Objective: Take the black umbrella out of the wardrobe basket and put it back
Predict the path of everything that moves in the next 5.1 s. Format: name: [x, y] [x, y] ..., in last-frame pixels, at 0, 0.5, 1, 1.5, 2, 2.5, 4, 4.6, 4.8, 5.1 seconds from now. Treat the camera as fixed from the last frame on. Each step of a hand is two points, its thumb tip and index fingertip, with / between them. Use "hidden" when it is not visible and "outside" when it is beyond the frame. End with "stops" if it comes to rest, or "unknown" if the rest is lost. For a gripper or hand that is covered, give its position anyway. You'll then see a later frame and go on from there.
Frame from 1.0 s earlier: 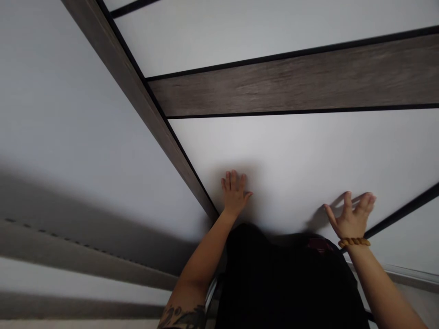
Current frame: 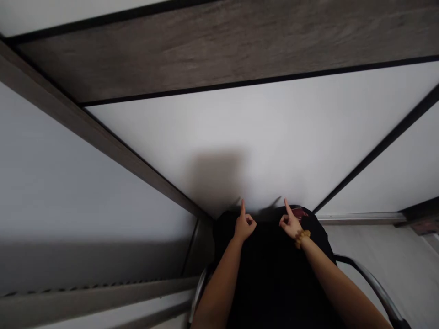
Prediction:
white sliding wardrobe door with wood stripe: [257, 123] [257, 123] [257, 123] [235, 116] [226, 124] [232, 134] [278, 135] [305, 136] [311, 136] [320, 140]
left hand: [253, 222]/[241, 199] [254, 222]/[242, 199] [246, 211]/[234, 197] [242, 210]/[228, 194] [234, 209]/[219, 197] [237, 214]/[229, 196] [243, 215]/[240, 197] [243, 213]/[244, 200] stops
right hand: [280, 221]/[285, 198] [282, 219]/[288, 197] [275, 222]/[273, 212] [271, 212]/[274, 194] [266, 208]/[272, 191] [257, 212]/[257, 195] [251, 219]/[246, 204] [258, 213]/[260, 195] [259, 212]/[264, 195] [263, 209]/[272, 194]

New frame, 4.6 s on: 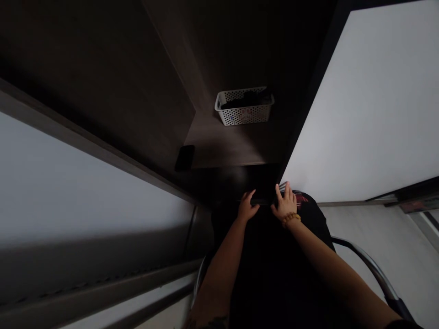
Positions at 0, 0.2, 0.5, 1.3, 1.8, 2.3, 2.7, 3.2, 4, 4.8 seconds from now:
white sliding wardrobe door with wood stripe: [388, 101] [398, 100] [407, 108] [423, 128] [424, 135] outside outside stops
white perforated plastic basket: [244, 107] [244, 107] [244, 107] [244, 107] [244, 107] [244, 107] [244, 107] [238, 99] [240, 113] [242, 138]
left hand: [256, 205]/[256, 190] [256, 205]/[255, 190] [256, 205]/[256, 190] [258, 203]/[258, 190] [258, 202]/[260, 192] [254, 194]/[255, 186] [230, 145]/[227, 136] [228, 115]/[218, 108] [223, 127]/[217, 124] [223, 159]/[212, 152]
right hand: [274, 205]/[277, 185] [275, 203]/[282, 184] [281, 200]/[292, 183] [294, 190]/[311, 179] [302, 186]/[320, 178] unknown

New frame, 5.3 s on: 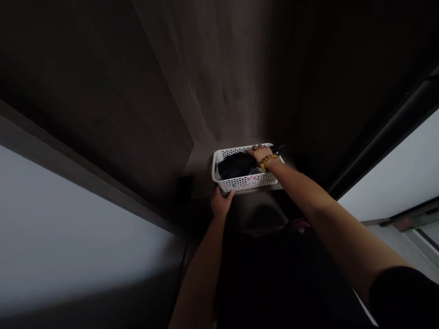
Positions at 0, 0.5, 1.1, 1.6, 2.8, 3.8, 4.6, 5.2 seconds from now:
white sliding wardrobe door with wood stripe: [398, 169] [398, 169] [398, 169] outside outside outside [431, 150] [406, 148]
black folded umbrella: [247, 162] [299, 251] [322, 270] hidden hidden hidden hidden hidden
left hand: [232, 191]/[219, 186] [236, 216]/[235, 208] [296, 302]/[296, 268] unknown
right hand: [254, 161]/[248, 154] [303, 259]/[292, 242] [366, 211]/[380, 189] [384, 178]/[395, 167] unknown

